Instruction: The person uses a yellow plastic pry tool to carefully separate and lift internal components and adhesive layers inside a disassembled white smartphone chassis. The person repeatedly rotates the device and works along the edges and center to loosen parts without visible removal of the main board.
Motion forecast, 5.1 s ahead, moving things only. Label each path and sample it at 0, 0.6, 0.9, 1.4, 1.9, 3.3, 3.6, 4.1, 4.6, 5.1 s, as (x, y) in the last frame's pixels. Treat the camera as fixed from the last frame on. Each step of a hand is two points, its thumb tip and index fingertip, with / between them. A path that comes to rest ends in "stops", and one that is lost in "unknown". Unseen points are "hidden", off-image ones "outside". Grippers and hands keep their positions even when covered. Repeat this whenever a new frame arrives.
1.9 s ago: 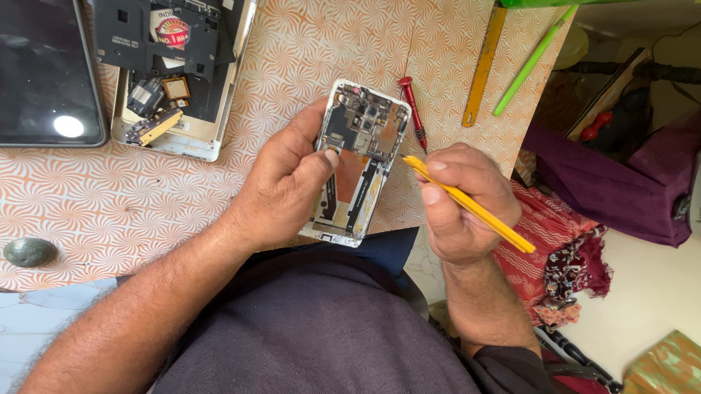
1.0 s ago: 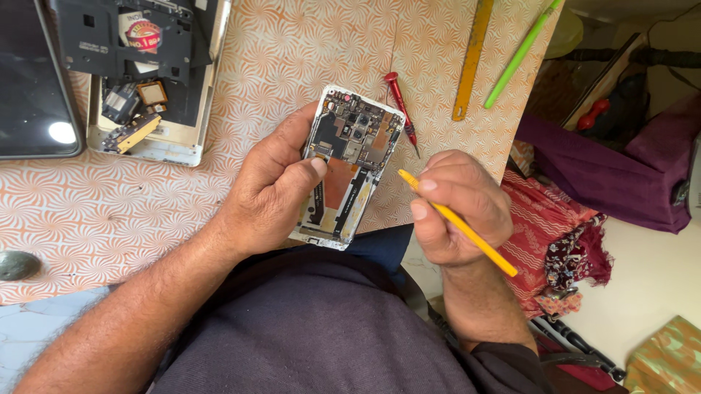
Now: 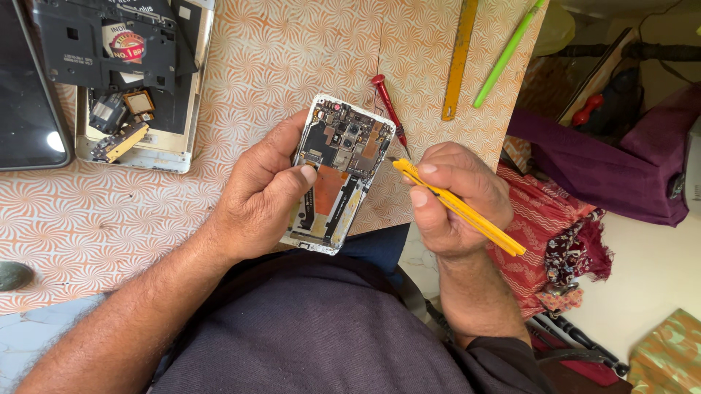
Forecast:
disassembled white smartphone chassis: (335, 175) (340, 180) (344, 183) (343, 187) (344, 191) (348, 194) (352, 190) stops
yellow plastic utility knife: (458, 207) (447, 206) (460, 186) (476, 189) (460, 188) (486, 156) (439, 158) (446, 161) (441, 157) (441, 150)
left hand: (306, 173)/(322, 115) (311, 178)/(330, 119) (317, 179)/(338, 122) (317, 183)/(341, 125) (317, 188)/(349, 129) (323, 189)/(349, 134) (321, 192)/(349, 135) (326, 194)/(355, 141) (329, 196)/(356, 142) (335, 192)/(359, 154)
right hand: (418, 185)/(429, 168) (402, 186)/(415, 170) (415, 165)/(436, 150) (429, 178)/(443, 160) (410, 176)/(426, 159) (457, 150)/(458, 117) (383, 172)/(408, 132) (381, 176)/(410, 132) (373, 170)/(407, 128) (373, 166)/(407, 119)

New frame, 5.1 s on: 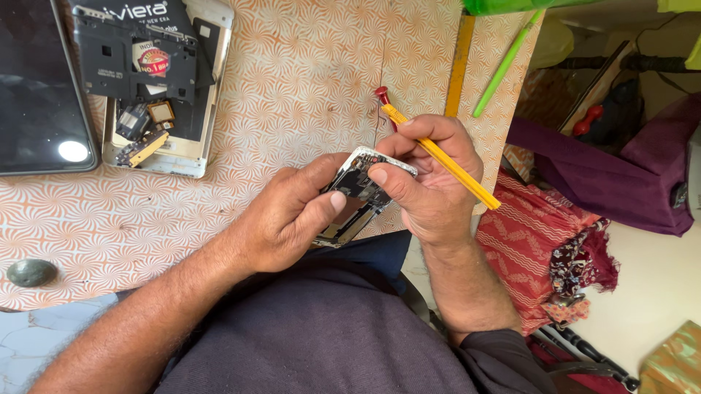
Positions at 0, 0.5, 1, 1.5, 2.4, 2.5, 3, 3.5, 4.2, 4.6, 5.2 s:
disassembled white smartphone chassis: (359, 198) (355, 200) (356, 196) (357, 196) (364, 196) (364, 196) (362, 192) (353, 210) (366, 207) (372, 211) (370, 212)
yellow plastic utility knife: (441, 156) (440, 150) (435, 132) (432, 129) (443, 136) (443, 136) (445, 135) (438, 145) (452, 187) (459, 210) (457, 211)
left hand: (340, 196)/(363, 161) (334, 198)/(364, 158) (350, 201)/(371, 161) (354, 206)/(372, 160) (355, 212)/(377, 162) (355, 212)/(378, 161) (356, 211)/(373, 160) (339, 189)/(366, 155) (355, 206)/(368, 201) (359, 221)/(376, 207) (356, 223)/(379, 204)
right hand: (377, 172)/(408, 128) (382, 164)/(412, 121) (395, 150)/(413, 110) (395, 152)/(413, 111) (402, 165)/(422, 122) (402, 165)/(422, 122) (401, 157)/(424, 113) (399, 161)/(410, 119) (390, 195)/(425, 159) (390, 215)/(430, 181) (389, 219)/(429, 182)

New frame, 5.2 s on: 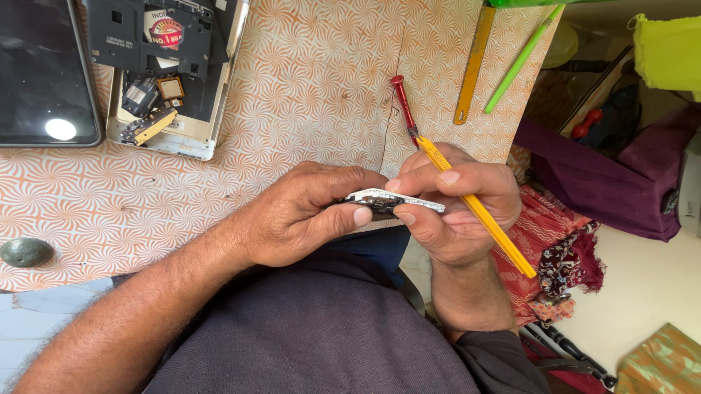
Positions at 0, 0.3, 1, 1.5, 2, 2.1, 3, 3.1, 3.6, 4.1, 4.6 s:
disassembled white smartphone chassis: (383, 204) (377, 208) (351, 191) stops
yellow plastic utility knife: (475, 206) (471, 185) (446, 189) (439, 182) (437, 177) (436, 173) (433, 163) stops
left hand: (370, 215)/(392, 196) (360, 218)/(377, 210) (344, 171)/(372, 168) (343, 170)/(372, 167) (343, 170)/(371, 161) (347, 172)/(371, 166) (357, 192)/(364, 160) (357, 193)/(364, 163) stops
right hand: (403, 212)/(448, 175) (399, 198)/(440, 160) (415, 183)/(427, 166) (410, 178)/(420, 163) (411, 175)/(420, 162) (413, 171)/(417, 162) (416, 162)/(416, 154) (415, 160)/(416, 152) (415, 157)/(417, 154) stops

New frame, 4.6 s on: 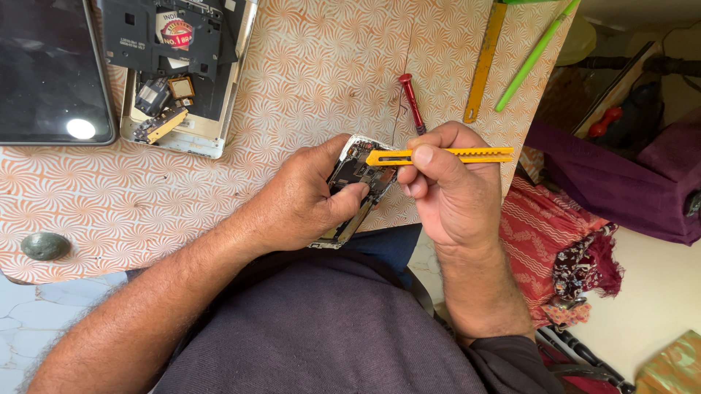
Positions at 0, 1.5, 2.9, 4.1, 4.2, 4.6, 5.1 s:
disassembled white smartphone chassis: (356, 192) (362, 186) (365, 185) stops
yellow plastic utility knife: (439, 156) (459, 164) (449, 133) (440, 110) (439, 109) (437, 105) (436, 103)
right hand: (425, 151)/(424, 149) (418, 179)/(419, 157) (419, 154)/(410, 145) (409, 132)/(402, 134) (408, 131)/(400, 133) (407, 125)/(398, 131) (405, 123)/(395, 124)

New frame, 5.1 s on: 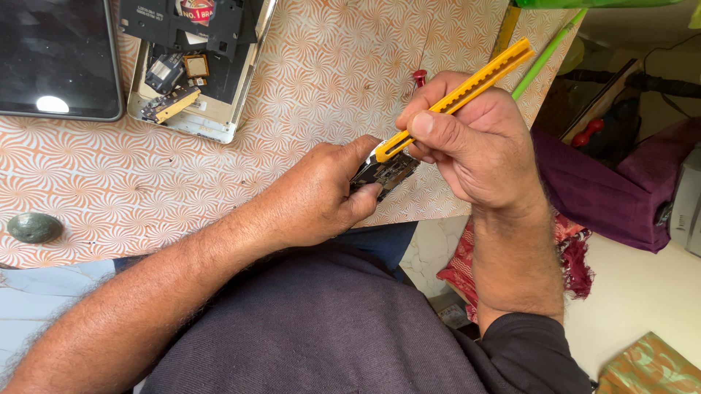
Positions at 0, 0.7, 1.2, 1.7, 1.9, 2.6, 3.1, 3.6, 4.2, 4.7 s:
disassembled white smartphone chassis: (376, 181) (375, 181) (374, 180) (375, 181) (375, 182) (375, 181) (358, 172) (357, 166) (357, 165) (358, 155)
yellow plastic utility knife: (455, 101) (457, 97) (465, 116) (461, 113) (458, 107) (460, 101) (454, 189) (431, 194) (427, 188) (416, 197)
left hand: (379, 193)/(378, 163) (377, 193)/(375, 168) (379, 191)/(380, 161) (378, 194)/(374, 168) (379, 194)/(373, 168) (379, 192)/(375, 167) (366, 171)/(376, 146) (358, 168)/(371, 133) (361, 166)/(369, 133) (357, 160)/(363, 125)
right hand: (423, 118)/(411, 119) (433, 112)/(421, 123) (427, 139)/(419, 136) (429, 134)/(420, 134) (427, 127)/(417, 132) (431, 120)/(416, 124) (418, 173)/(433, 161) (396, 172)/(417, 161) (395, 170)/(413, 160) (390, 175)/(406, 166)

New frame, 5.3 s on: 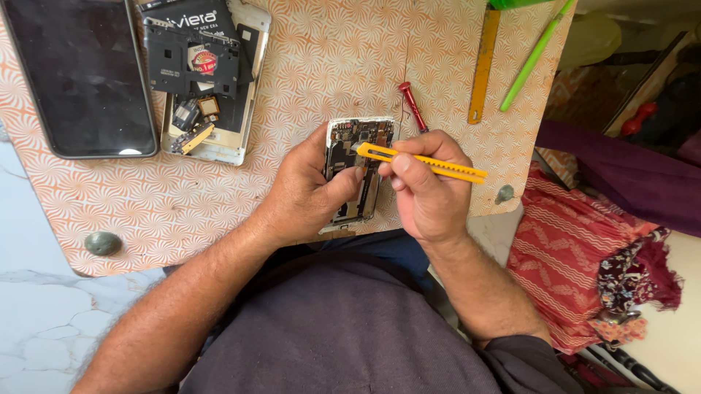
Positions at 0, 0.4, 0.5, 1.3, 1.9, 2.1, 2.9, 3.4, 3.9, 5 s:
yellow plastic utility knife: (421, 163) (420, 167) (419, 178) (420, 176) (428, 191) (419, 196) (401, 206) (418, 178) (418, 173) (415, 171)
left hand: (361, 173)/(367, 142) (361, 174)/(366, 145) (358, 175)/(365, 145) (360, 174)/(365, 145) (352, 171)/(363, 133) (349, 172)/(360, 131) (350, 166)/(355, 130) (350, 164)/(357, 127) (348, 169)/(356, 131) (346, 170)/(352, 127)
right hand: (403, 160)/(404, 150) (401, 164)/(403, 154) (396, 171)/(403, 159) (398, 170)/(404, 158) (401, 182)/(409, 172) (392, 184)/(402, 175) (375, 181)/(389, 178) (393, 169)/(399, 161) stops

